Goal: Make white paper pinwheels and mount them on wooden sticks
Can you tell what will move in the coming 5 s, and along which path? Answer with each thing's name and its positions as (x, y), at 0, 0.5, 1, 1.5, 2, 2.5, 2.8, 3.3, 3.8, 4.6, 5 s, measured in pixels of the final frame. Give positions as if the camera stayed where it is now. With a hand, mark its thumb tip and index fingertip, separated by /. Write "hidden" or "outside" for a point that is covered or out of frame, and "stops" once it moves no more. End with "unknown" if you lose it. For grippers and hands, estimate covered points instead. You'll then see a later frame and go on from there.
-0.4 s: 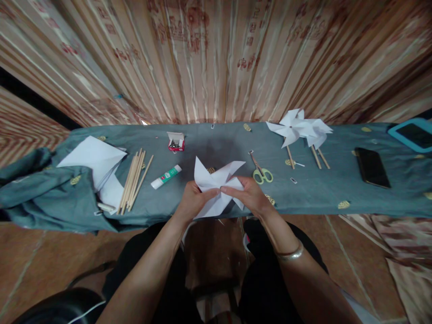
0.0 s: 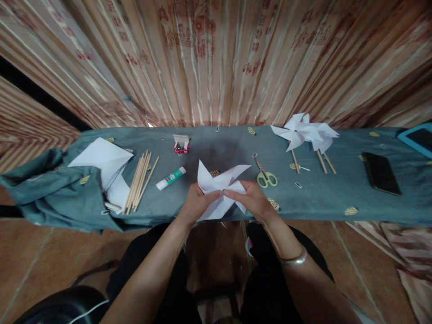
white paper pinwheel: (223, 192) (222, 191) (222, 195) (223, 184) (224, 185) (224, 185) (219, 195) (221, 197) (223, 199) (223, 199) (221, 204)
wooden stick: (146, 184) (146, 184) (146, 184) (146, 184) (149, 176) (144, 172) (180, 182) (206, 196) (207, 198) (213, 200) (216, 199)
left hand: (225, 193)/(224, 186) (225, 193)/(222, 184) (225, 195)/(222, 186) (181, 167)/(181, 164) (154, 175)/(153, 169) (149, 167)/(149, 161) (187, 177)/(186, 172) (209, 195)/(209, 191) (211, 196)/(210, 199) (213, 200)/(211, 203) (211, 200)/(213, 206)
right hand: (223, 192)/(223, 190) (223, 192)/(222, 191) (223, 195)/(222, 194) (224, 185)/(226, 186) (226, 186)/(227, 186) (226, 186)/(227, 188) (223, 197)/(221, 195) (233, 194)/(226, 192) (233, 195)/(226, 190) (231, 196)/(225, 190) (229, 201)/(223, 194)

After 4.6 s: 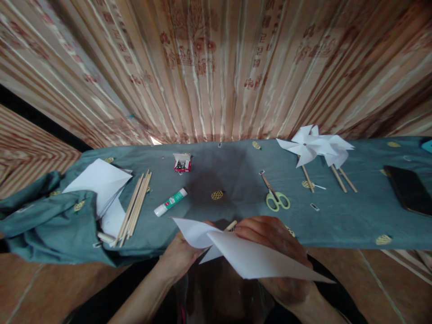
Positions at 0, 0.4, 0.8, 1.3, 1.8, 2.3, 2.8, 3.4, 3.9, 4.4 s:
white paper pinwheel: (231, 245) (229, 249) (231, 252) (232, 253) (232, 254) (234, 219) (226, 216) (218, 229) stops
wooden stick: (219, 238) (222, 235) (223, 234) (226, 236) (227, 236) (204, 266) (208, 275) (219, 300) (221, 293) (222, 290)
left hand: (219, 240)/(216, 239) (216, 238)/(219, 244) (217, 239)/(222, 247) (218, 241)/(222, 250) (219, 242)/(222, 250) (224, 240)/(227, 236) (223, 247)/(221, 241) (223, 259)/(221, 254) (224, 256)/(221, 250) (225, 254)/(223, 249)
right hand: (241, 240)/(234, 234) (238, 244)/(231, 237) (246, 249)/(234, 239) (247, 249)/(237, 240) (244, 246)/(234, 239) (236, 221)/(238, 222) (228, 220)/(228, 214) (220, 231)/(225, 228) stops

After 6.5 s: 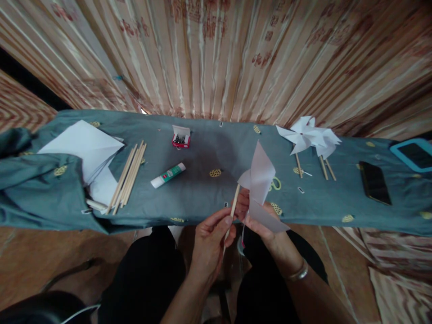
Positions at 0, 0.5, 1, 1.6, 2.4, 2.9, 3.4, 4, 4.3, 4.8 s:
white paper pinwheel: (259, 187) (258, 188) (257, 189) (255, 187) (256, 187) (255, 187) (235, 195) (221, 199) (222, 201) (222, 203)
wooden stick: (229, 223) (230, 221) (229, 220) (230, 221) (231, 222) (230, 222) (224, 239) (212, 250) (215, 248) (226, 249)
left hand: (235, 217)/(234, 209) (234, 216)/(236, 212) (235, 217)/(235, 213) (238, 219)/(236, 215) (237, 219)/(235, 214) (237, 219)/(235, 215) (234, 220)/(231, 226) (221, 226)/(218, 225) (223, 228)/(218, 222) (230, 229)/(225, 228)

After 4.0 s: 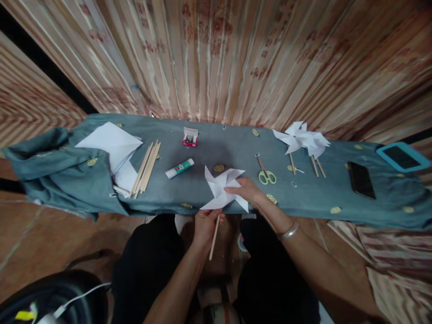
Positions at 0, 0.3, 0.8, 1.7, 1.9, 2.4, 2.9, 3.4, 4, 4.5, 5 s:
wooden stick: (217, 227) (219, 228) (228, 229) (229, 228) (229, 228) (230, 227) (229, 229) (225, 232) (226, 231) (227, 230) (229, 229)
left hand: (224, 208)/(222, 208) (226, 211)/(222, 207) (232, 212)/(227, 212) (233, 210)/(228, 210) (233, 210)/(228, 210) (234, 210)/(228, 210) (234, 213)/(238, 213) (233, 214)/(238, 219) stops
right hand: (224, 189)/(225, 189) (226, 192)/(231, 192) (226, 193)/(234, 193) (226, 194)/(231, 192) stops

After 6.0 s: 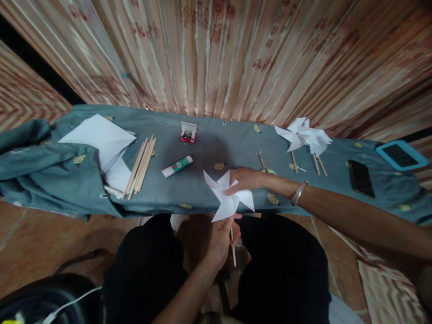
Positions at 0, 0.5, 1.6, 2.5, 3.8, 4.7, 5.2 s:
white paper pinwheel: (225, 193) (227, 180) (233, 136) (242, 143) (243, 141) (238, 135) (253, 145)
wooden stick: (231, 231) (231, 223) (232, 178) (232, 175) (234, 182) (231, 174) (239, 178)
left hand: (236, 213)/(241, 216) (238, 205)/(241, 207) (237, 179)/(233, 172) (237, 181)/(231, 176) (243, 184)/(237, 177) (237, 184)/(232, 178) (242, 191)/(237, 185)
right hand: (224, 194)/(234, 194) (253, 163)/(246, 179) (229, 194)/(227, 196) (272, 165)/(269, 163) (240, 178)/(238, 180) (267, 164)/(263, 171) (280, 155)/(275, 155)

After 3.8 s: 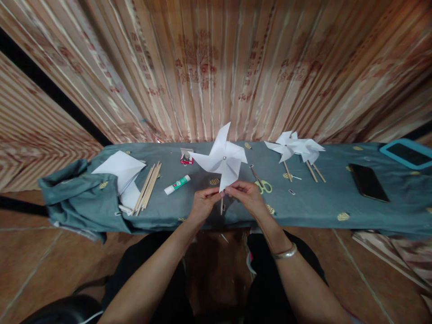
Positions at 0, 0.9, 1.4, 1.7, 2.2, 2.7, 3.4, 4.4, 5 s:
white paper pinwheel: (225, 157) (222, 153) (236, 160) (234, 157) (230, 154) (232, 154) (238, 159) (231, 155) (230, 155)
wooden stick: (222, 193) (220, 187) (229, 189) (228, 186) (226, 184) (227, 186) (229, 191) (225, 186) (225, 186)
left hand: (228, 193)/(226, 189) (225, 194)/(222, 190) (231, 201)/(229, 197) (231, 198)/(228, 194) (230, 194)/(227, 191) (232, 195)/(227, 191) (233, 200)/(230, 196) (230, 196)/(226, 193) (230, 196)/(227, 192)
right hand: (226, 189)/(227, 191) (249, 175)/(249, 182) (260, 166)/(259, 166) (254, 170)/(254, 173) (244, 175)/(244, 179) (234, 180)/(236, 185) (264, 163)/(262, 163) (244, 173)/(244, 178) (236, 177)/(238, 185)

